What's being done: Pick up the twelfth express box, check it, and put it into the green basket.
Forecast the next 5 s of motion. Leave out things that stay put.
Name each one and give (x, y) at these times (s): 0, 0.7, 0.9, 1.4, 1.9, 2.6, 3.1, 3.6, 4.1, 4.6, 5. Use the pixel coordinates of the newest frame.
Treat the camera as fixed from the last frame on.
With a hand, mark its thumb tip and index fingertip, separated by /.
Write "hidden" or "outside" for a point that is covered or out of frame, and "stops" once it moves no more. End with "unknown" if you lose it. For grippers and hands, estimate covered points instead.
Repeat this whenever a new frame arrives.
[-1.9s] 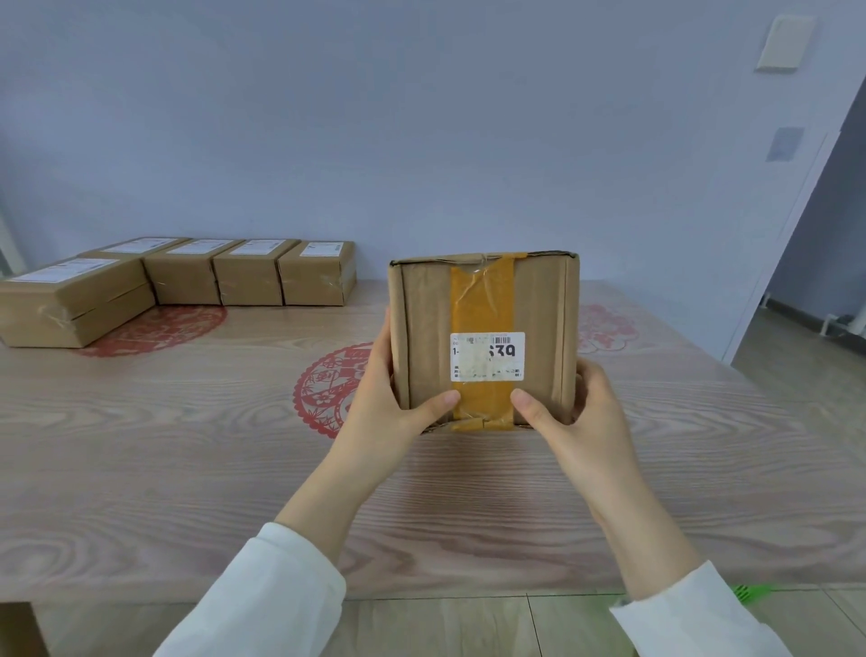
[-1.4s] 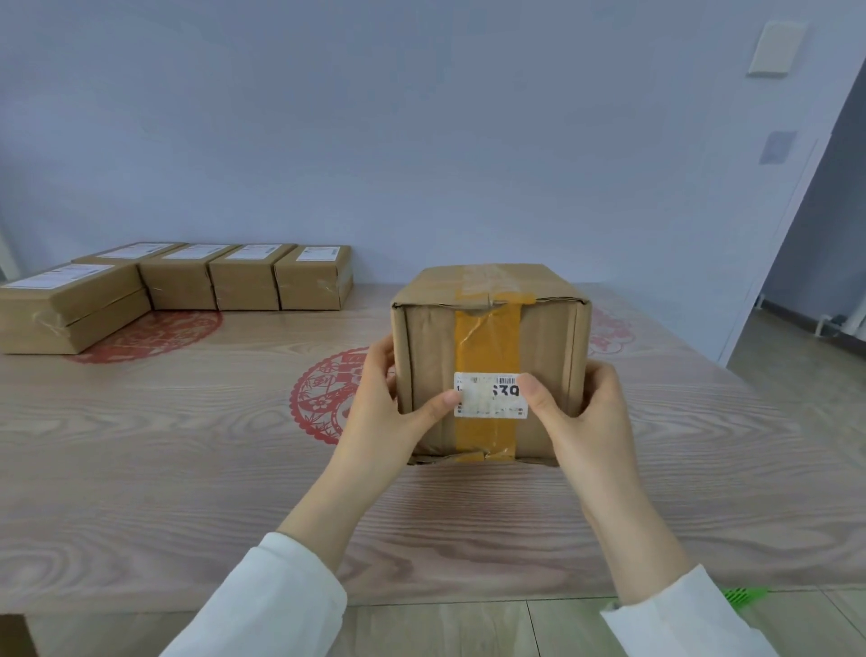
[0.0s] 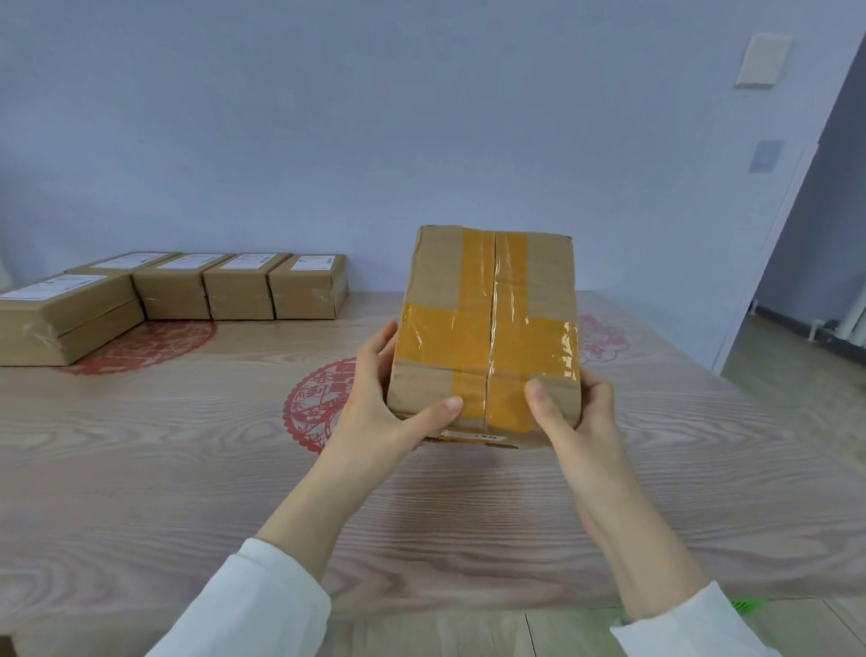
cardboard box with yellow tape: (487, 336) (471, 352) (485, 364) (491, 369) (499, 364) (488, 344) (491, 337) (489, 371) (474, 363) (474, 355) (470, 334)
left hand: (462, 404)/(409, 317) (459, 388)/(394, 327) (466, 397)/(394, 327) (470, 386)/(407, 342) (476, 395)/(425, 342) (452, 350)/(421, 335) (460, 380)/(403, 319) (467, 389)/(415, 330) (455, 379)/(387, 298) (448, 371)/(388, 317) (458, 388)/(394, 322)
right hand: (525, 385)/(552, 361) (500, 401)/(544, 344) (499, 396)/(555, 345) (497, 391)/(554, 348) (515, 382)/(560, 326) (510, 377)/(547, 343) (508, 387)/(553, 343) (503, 390)/(541, 354) (498, 392)/(539, 361) (489, 411)/(534, 336) (495, 397)/(546, 342)

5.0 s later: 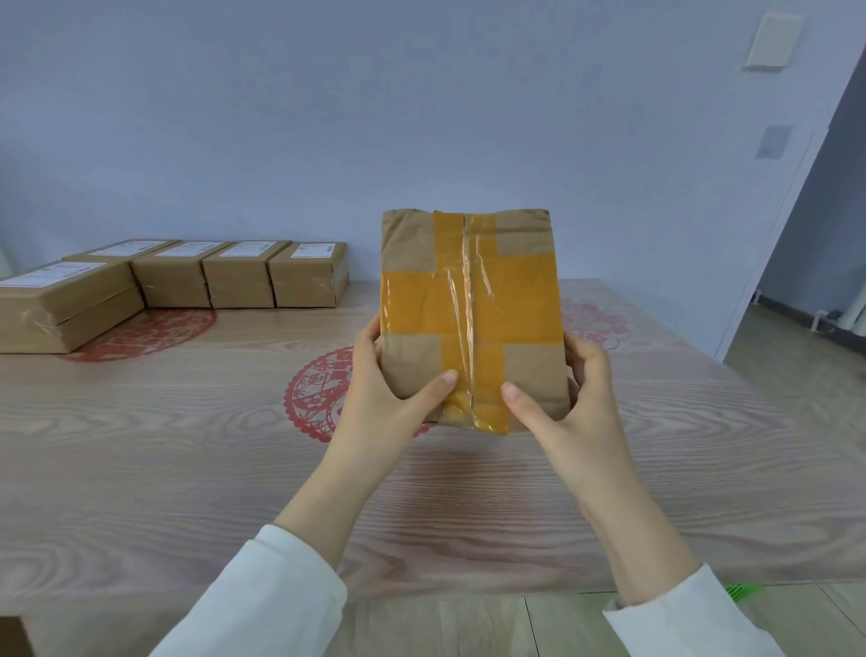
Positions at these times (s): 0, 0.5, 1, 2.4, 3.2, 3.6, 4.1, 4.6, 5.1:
cardboard box with yellow tape: (472, 320) (479, 351) (474, 360) (485, 295) (477, 297) (475, 318) (468, 315) (469, 329) (470, 325)
left hand: (460, 374)/(396, 308) (471, 377)/(400, 316) (458, 350)/(380, 306) (455, 336)/(429, 315) (436, 286)/(435, 284) (427, 310)/(415, 309) (418, 311)/(404, 307) (419, 327)/(406, 320) (428, 326)/(410, 317)
right hand: (497, 384)/(549, 328) (494, 379)/(553, 327) (496, 369)/(551, 342) (572, 307)/(576, 318) (532, 295)/(534, 305) (543, 319)/(545, 326) (516, 293)/(551, 285) (448, 312)/(467, 301) (444, 303)/(464, 299)

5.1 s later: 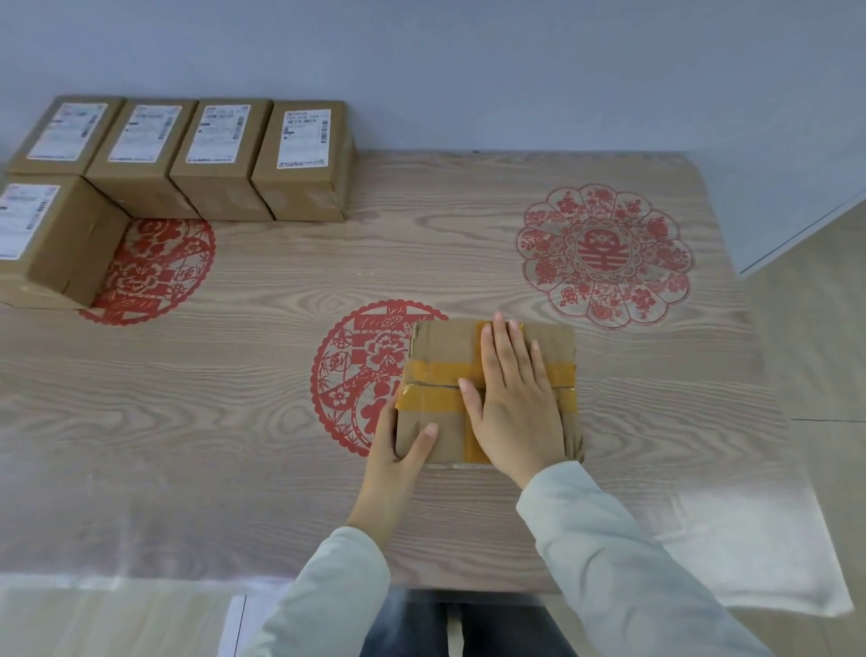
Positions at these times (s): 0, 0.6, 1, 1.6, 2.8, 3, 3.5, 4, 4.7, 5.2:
cardboard box with yellow tape: (489, 393) (484, 390) (491, 436) (490, 426) (494, 433) (494, 434) (490, 429) (494, 417) (724, 341) outside
left hand: (441, 424)/(424, 391) (441, 453)/(418, 419) (429, 416)/(425, 393) (425, 397)/(414, 377) (409, 435)/(355, 400) (445, 481)/(369, 480) (596, 481)/(518, 493) (571, 474)/(566, 463) (753, 435)/(740, 412) outside
right hand: (462, 374)/(488, 331) (510, 457)/(543, 404) (539, 394)/(544, 419) (511, 398)/(568, 346) (549, 368)/(564, 312) (595, 352)/(591, 312) (558, 350)/(537, 340) (567, 360)/(546, 363) (829, 361)/(809, 352) outside

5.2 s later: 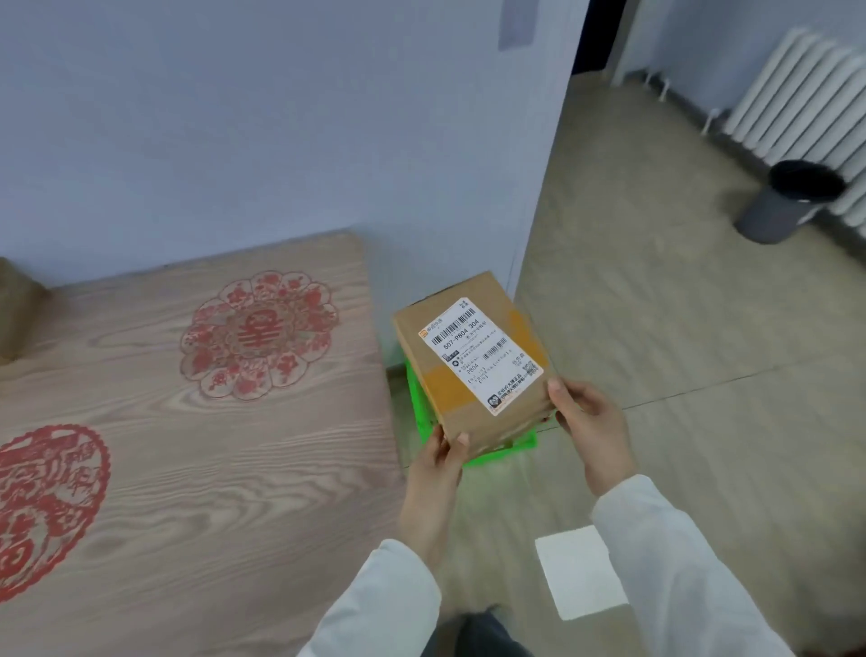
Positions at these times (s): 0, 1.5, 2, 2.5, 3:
cardboard box with yellow tape: (476, 363) (477, 350) (441, 362) (435, 350) (435, 351)
left hand: (468, 437)/(474, 417) (460, 373)/(452, 370) (427, 383)/(424, 376) (420, 372)/(423, 365) (421, 372)/(418, 365)
right hand: (547, 382)/(545, 381) (506, 360)/(511, 370) (464, 371)/(468, 377) (457, 359)/(462, 364) (457, 360)/(461, 363)

